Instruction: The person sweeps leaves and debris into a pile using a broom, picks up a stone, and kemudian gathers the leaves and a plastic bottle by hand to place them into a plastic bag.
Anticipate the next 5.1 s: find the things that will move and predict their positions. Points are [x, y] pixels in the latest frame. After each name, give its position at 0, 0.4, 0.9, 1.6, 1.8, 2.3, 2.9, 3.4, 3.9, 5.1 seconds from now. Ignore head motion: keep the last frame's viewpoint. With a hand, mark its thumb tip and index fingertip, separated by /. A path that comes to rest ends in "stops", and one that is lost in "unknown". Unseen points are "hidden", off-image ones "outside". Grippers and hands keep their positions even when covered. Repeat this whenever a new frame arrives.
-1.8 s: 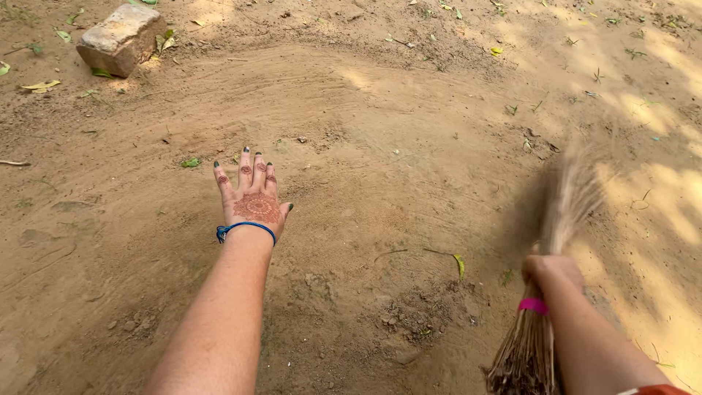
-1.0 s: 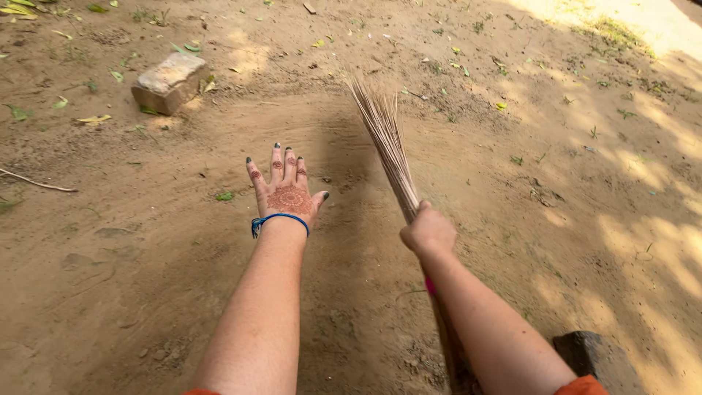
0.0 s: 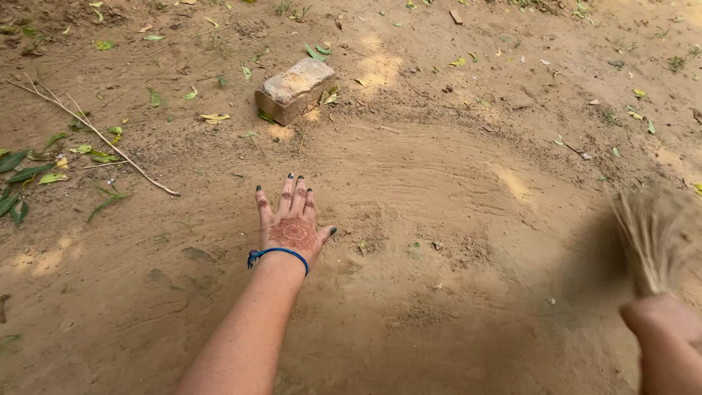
stick broom with pink band: [656, 280] [538, 203] [522, 205] [499, 209] [439, 273] [285, 289] [127, 325] [115, 249] [106, 394] [266, 76]
long thin twig: [99, 134] [99, 134] [99, 134] [99, 134] [99, 134] outside hidden hidden hidden hidden
sprig of dark green leaves: [20, 181] [20, 181] [20, 181] [20, 181] [20, 181] [20, 181] outside outside outside hidden
left hand: [331, 225]/[308, 187] [442, 214]/[429, 176] [450, 215]/[437, 182] [384, 229]/[364, 195] [349, 243]/[329, 205] [175, 294]/[119, 271] outside outside outside [171, 142]/[127, 146]
right hand: [636, 305]/[655, 301] [578, 237]/[559, 206] unknown

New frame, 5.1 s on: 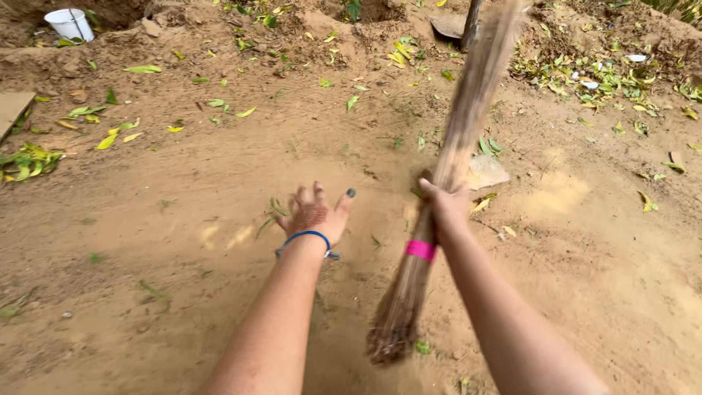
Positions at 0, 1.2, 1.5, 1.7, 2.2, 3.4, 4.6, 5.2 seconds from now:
stick broom with pink band: [452, 170] [366, 173] [358, 182] [363, 184] [369, 194] [397, 248] [429, 162] [207, 203]
brick-shaped stone: [477, 176] [474, 179] [476, 185] [495, 190] [513, 197] [559, 242] [552, 245] [552, 245]
left hand: [349, 198]/[314, 184] [370, 235]/[341, 223] [357, 241]/[333, 224] [358, 246]/[332, 224] [360, 255]/[335, 232] [372, 284]/[352, 271] [374, 226]/[354, 201] [284, 203]/[257, 179]
right hand: [427, 188]/[445, 184] [449, 209]/[430, 189] [472, 216]/[467, 203] [499, 201]/[511, 205] [502, 223]/[513, 190] [533, 263]/[553, 229] [493, 254]/[481, 201] [329, 247]/[293, 211]

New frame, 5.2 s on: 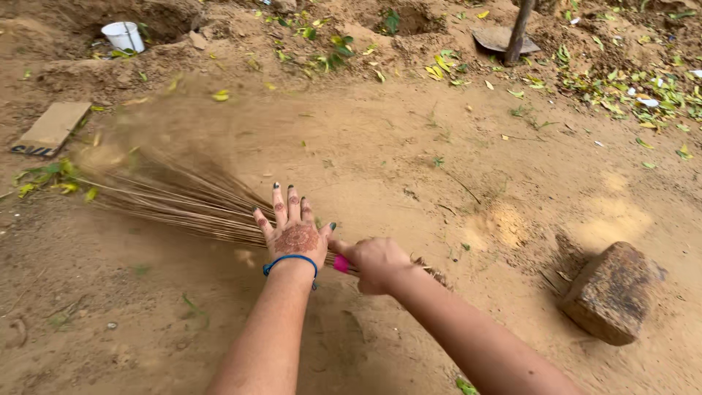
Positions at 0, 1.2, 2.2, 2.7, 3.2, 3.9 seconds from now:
stick broom with pink band: [250, 219] [360, 143] [308, 100] [159, 217] [191, 180] [73, 203]
brown cardboard piece: [52, 128] [52, 128] [52, 128] [52, 128] outside outside
left hand: [327, 224]/[300, 197] [251, 173]/[219, 143] [218, 207]/[175, 193] [90, 301]/[35, 297] outside outside
right hand: [371, 274]/[335, 232] [416, 175]/[412, 164] [374, 149]/[367, 130] [232, 246]/[226, 228] [234, 221]/[228, 189] [173, 242]/[133, 195]

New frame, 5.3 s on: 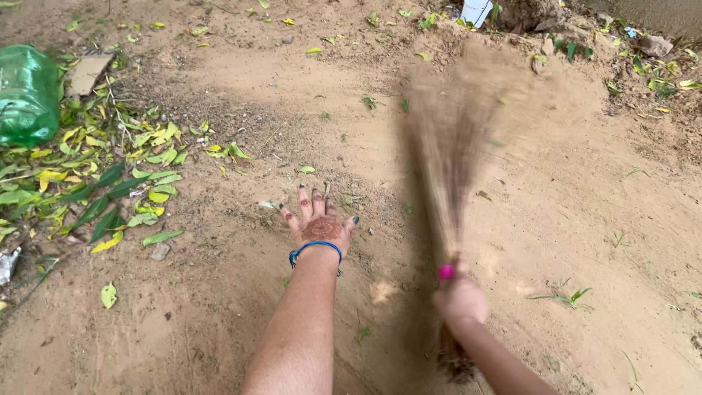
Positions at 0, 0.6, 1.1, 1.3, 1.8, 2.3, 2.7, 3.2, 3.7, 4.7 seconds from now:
stick broom with pink band: [450, 219] [296, 159] [195, 300] [81, 303] [275, 180] [258, 226] [368, 97] [339, 102] [333, 80] [177, 86]
green plastic bottle: [24, 95] [24, 95] [24, 95] [24, 95] [24, 95] [24, 95] [24, 95] [24, 95] [24, 95] outside
pile of green and yellow leaves: [82, 176] [82, 176] [82, 176] [82, 176] [82, 176] [82, 176] [82, 176] [82, 176] [82, 176] outside
left hand: [352, 221]/[327, 200] [311, 166]/[290, 157] [180, 335]/[155, 340] [80, 312]/[47, 331] [272, 152]/[267, 159] [227, 200]/[192, 168] [194, 130]/[148, 85] [201, 139]/[163, 103] [249, 75]/[218, 42] [166, 109]/[125, 99]
right hand: [450, 283]/[462, 254] [367, 230]/[365, 208] [415, 198]/[423, 191] [409, 204]/[416, 198] [287, 248]/[304, 157] [296, 269]/[285, 217] [387, 137]/[375, 80] [362, 127]/[349, 99] [359, 99]/[344, 79] [247, 109]/[215, 85]

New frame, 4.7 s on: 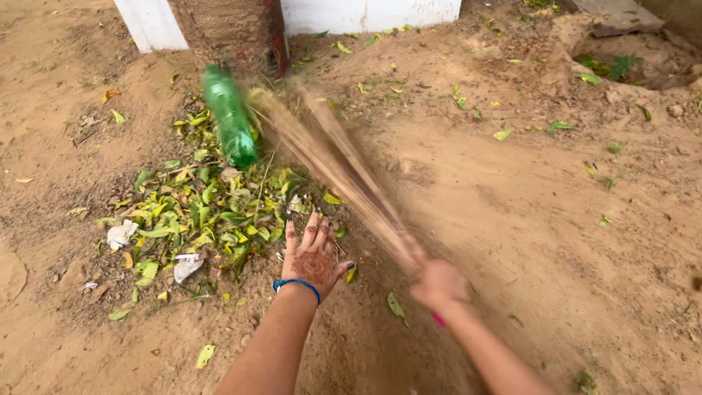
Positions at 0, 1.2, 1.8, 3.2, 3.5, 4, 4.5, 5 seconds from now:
stick broom with pink band: [384, 225] [280, 280] [263, 317] [344, 213] [416, 210] [287, 227] [368, 327] [470, 230]
green plastic bottle: [229, 116] [137, 138] [94, 120] [147, 111] stops
pile of green and yellow leaves: [214, 208] [206, 189] [207, 167] [196, 136] [202, 161] [202, 149] [224, 147] [224, 147]
crumpled white paper: [122, 234] [119, 226] [164, 138] hidden hidden hidden hidden hidden
silvery white wrapper scrap: [188, 267] [199, 240] [201, 196] [167, 134] [223, 145] hidden hidden hidden
left hand: [350, 264]/[331, 227] [251, 264]/[215, 234] [244, 260]/[207, 233] [262, 275]/[231, 245] [265, 271]/[233, 242] [273, 272]/[242, 243] [278, 276]/[255, 242] [329, 232]/[317, 193]
right hand: [424, 292]/[416, 245] [350, 290]/[341, 280] [348, 328]/[309, 300] [409, 268]/[385, 225] [429, 279]/[438, 229] [300, 281]/[308, 229] [339, 373]/[367, 321] [450, 294]/[483, 251]

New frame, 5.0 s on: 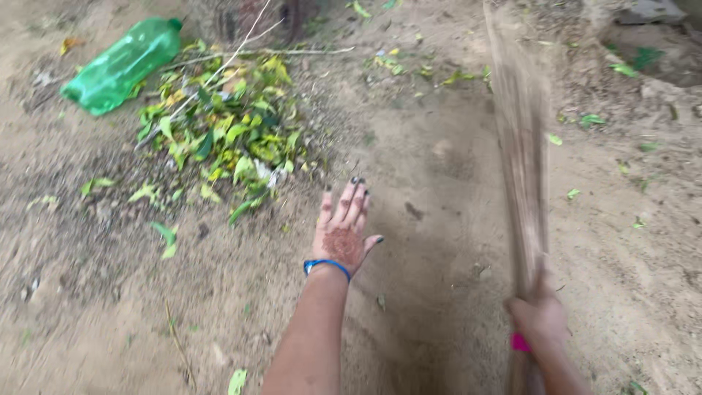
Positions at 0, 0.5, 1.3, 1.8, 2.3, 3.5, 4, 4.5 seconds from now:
stick broom with pink band: [529, 236] [573, 188] [548, 179] [509, 129] [506, 91] [389, 192] [402, 172] [426, 139]
pile of green and yellow leaves: [225, 126] [225, 126] [225, 126] [225, 126] [225, 126] [202, 119] [215, 108] [213, 103]
left hand: [379, 238]/[365, 192] [452, 149]/[451, 93] [455, 141]/[453, 108] [414, 128]/[407, 99] [369, 129]/[358, 102] [282, 161]/[249, 140] [282, 166]/[248, 143] [279, 147]/[241, 121]
right hand: [506, 305]/[542, 259] [615, 239]/[588, 184] [578, 213]/[565, 188] [521, 147]/[516, 123] [521, 119]/[510, 82] [454, 231]/[440, 222] [446, 212]/[419, 176] [427, 195]/[443, 153]

